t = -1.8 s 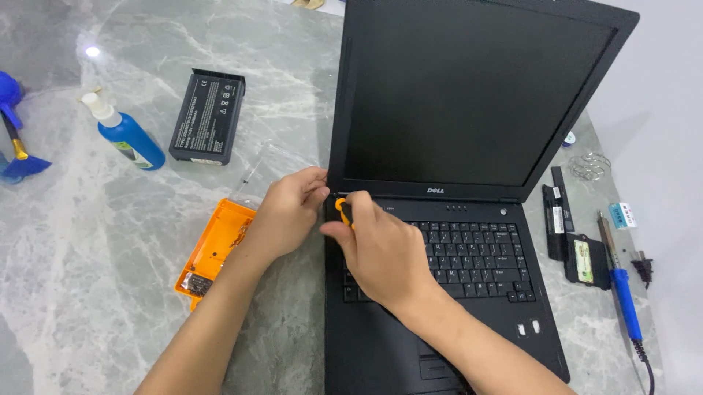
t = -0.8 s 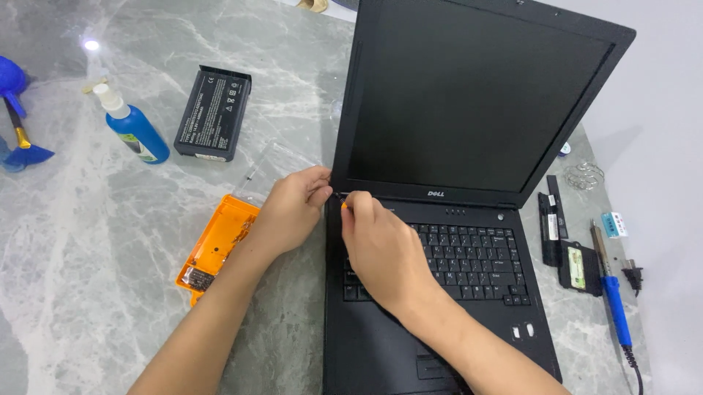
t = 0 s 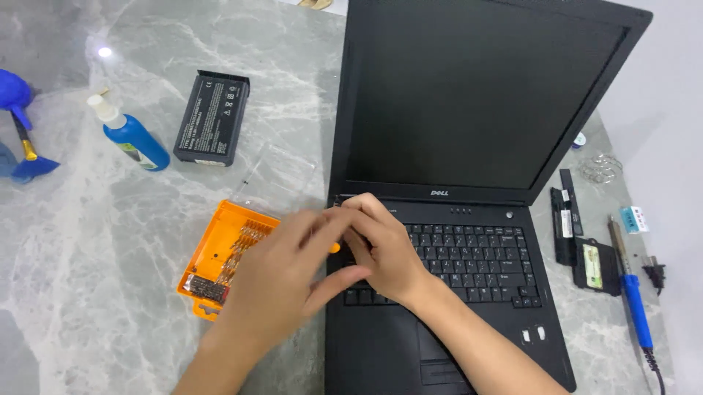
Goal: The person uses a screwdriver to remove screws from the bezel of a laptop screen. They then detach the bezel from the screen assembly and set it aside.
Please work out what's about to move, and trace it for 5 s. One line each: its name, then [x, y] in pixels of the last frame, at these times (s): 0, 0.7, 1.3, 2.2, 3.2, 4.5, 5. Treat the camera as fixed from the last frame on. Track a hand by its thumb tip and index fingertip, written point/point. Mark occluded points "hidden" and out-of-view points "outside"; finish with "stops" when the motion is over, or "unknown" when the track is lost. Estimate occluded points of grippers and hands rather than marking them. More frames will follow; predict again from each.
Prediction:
orange and black screwdriver: [335, 241] [340, 228] [333, 232] [343, 232] [339, 235] [245, 261] [193, 246]
left hand: [364, 267]/[349, 214] [364, 264]/[331, 227] [356, 255]/[322, 242] [369, 255]/[340, 238] [352, 254]/[328, 259] [238, 266]/[240, 250] [180, 262]/[184, 246]
right hand: [345, 228]/[326, 226] [343, 216]/[327, 230] [336, 215]/[325, 229] [339, 203]/[328, 224] [337, 204]/[330, 229] [360, 207]/[346, 208] [371, 208]/[346, 211]

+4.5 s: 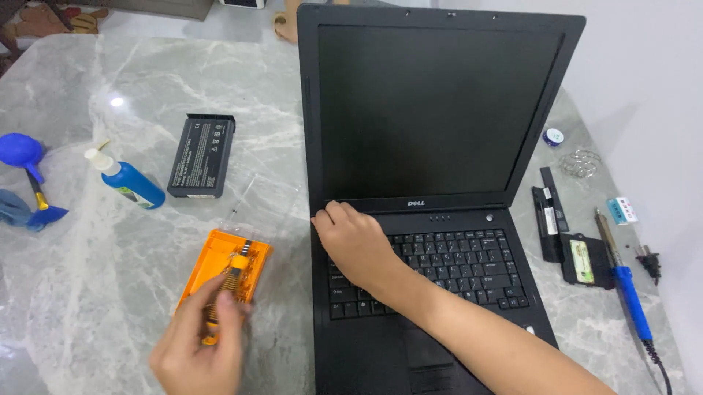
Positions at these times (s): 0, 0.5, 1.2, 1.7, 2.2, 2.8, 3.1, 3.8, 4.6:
orange and black screwdriver: [226, 285] [180, 276] [161, 281] [168, 276] [181, 305] outside outside [541, 341] [535, 333]
left hand: [220, 291]/[221, 276] [168, 291]/[173, 277] [146, 300]/[156, 284] [149, 294]/[159, 284] [139, 320]/[176, 308] [419, 393]/[422, 377] outside/[422, 387] [332, 312]/[314, 282] [333, 310]/[312, 279]
right hand: [341, 225]/[327, 228] [352, 225]/[328, 230] [256, 311]/[261, 312] [219, 331]/[229, 330] [420, 354]/[412, 345] outside/[416, 364] outside/[448, 387] [538, 347]/[522, 333] [531, 335]/[519, 321]

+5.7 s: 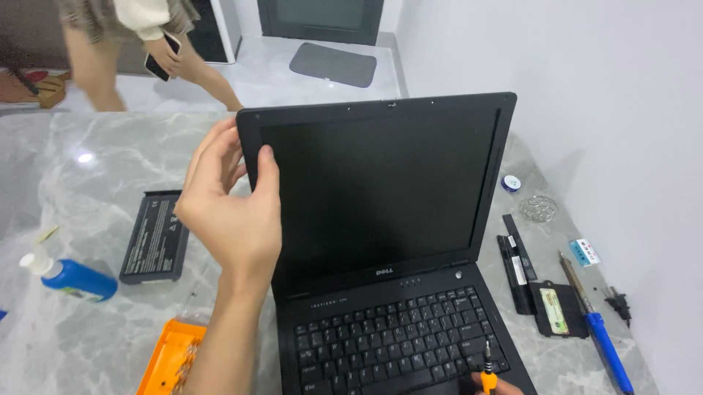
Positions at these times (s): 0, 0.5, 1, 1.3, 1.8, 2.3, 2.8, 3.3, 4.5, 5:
orange and black screwdriver: hidden [455, 268] [307, 127] [301, 127] [262, 138] [259, 136] [232, 126] [230, 134] [249, 128] [250, 133]
left hand: [262, 149]/[244, 126] [258, 150]/[226, 144] [239, 133]/[241, 104] [237, 135]/[238, 100] [237, 137]/[235, 102] [236, 138]/[233, 102] [237, 139]/[233, 103] [235, 138]/[231, 103] stops

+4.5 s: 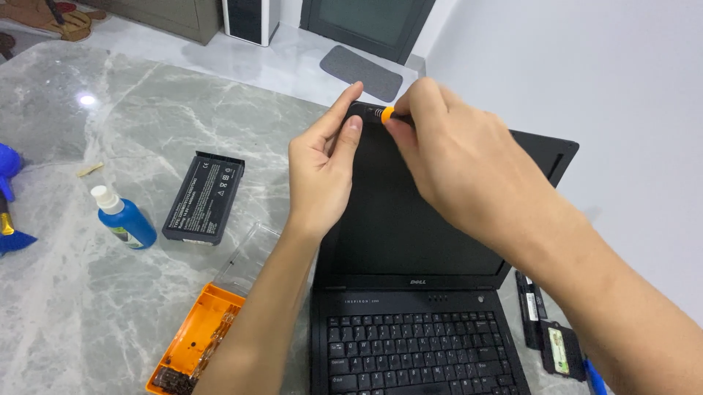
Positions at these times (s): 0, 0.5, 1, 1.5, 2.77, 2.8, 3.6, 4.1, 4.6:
right hand: [395, 128]/[418, 126] [403, 123]/[412, 121] [392, 115]/[413, 114] [394, 126]/[391, 122] [406, 132]/[396, 121] [408, 132]/[394, 124] [369, 149]/[411, 94] [387, 146]/[382, 130] [403, 117]/[414, 115]

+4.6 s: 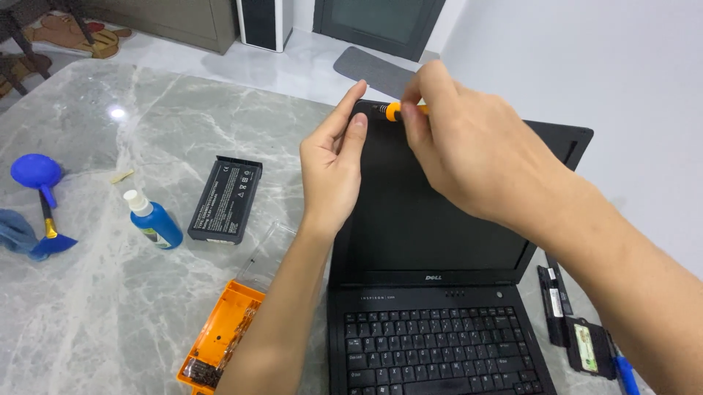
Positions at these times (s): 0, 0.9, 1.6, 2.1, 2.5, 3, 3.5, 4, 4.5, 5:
orange and black screwdriver: [402, 111] [395, 112] [394, 116] [393, 118] [412, 115] [416, 121] [416, 123] [408, 125] [409, 128] [510, 209]
left hand: [361, 117]/[363, 85] [362, 118]/[363, 86] [362, 117]/[363, 86] [366, 122]/[357, 100] [371, 126]/[359, 99] [374, 128]/[359, 107] [370, 128]/[360, 104] [372, 129]/[359, 103] [347, 119]/[357, 101] [358, 170]/[350, 145]
right hand: [409, 112]/[420, 110] [407, 99]/[439, 111] [415, 120]/[397, 122] [408, 99]/[419, 101] [408, 117]/[406, 102] [385, 145]/[406, 97] [418, 125]/[420, 109] [385, 145]/[397, 116] [415, 125]/[402, 113] [506, 204]/[501, 190]

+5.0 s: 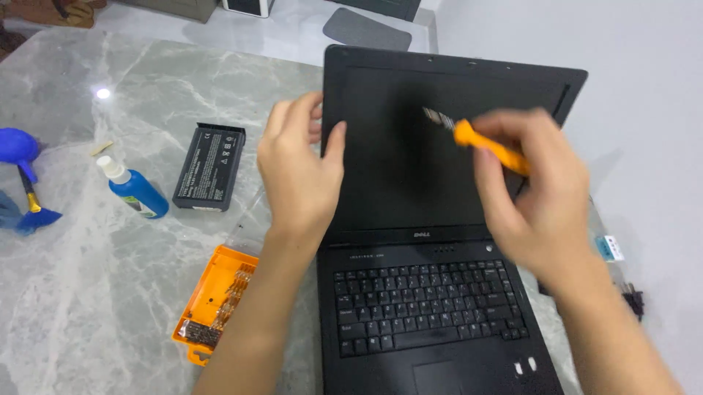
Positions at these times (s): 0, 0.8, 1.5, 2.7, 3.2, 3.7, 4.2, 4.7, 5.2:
orange and black screwdriver: [483, 143] [576, 350] [573, 348] [579, 334] [575, 327] [575, 327] [575, 327] [575, 327] hidden
left hand: [337, 124]/[326, 97] [332, 177]/[314, 181] [330, 177]/[311, 181] [336, 171]/[318, 171] [447, 59]/[438, 19] [450, 75]/[416, 75] [456, 76]/[420, 80] [461, 78]/[461, 57] [464, 87]/[458, 60]
right hand: [487, 147]/[482, 133] [573, 351]/[571, 331] [573, 350]/[571, 329] [581, 341]/[577, 326] [577, 244]/[576, 235] [471, 62]/[468, 64] [488, 60]/[491, 61] [543, 146]/[561, 139] [545, 140]/[563, 138]

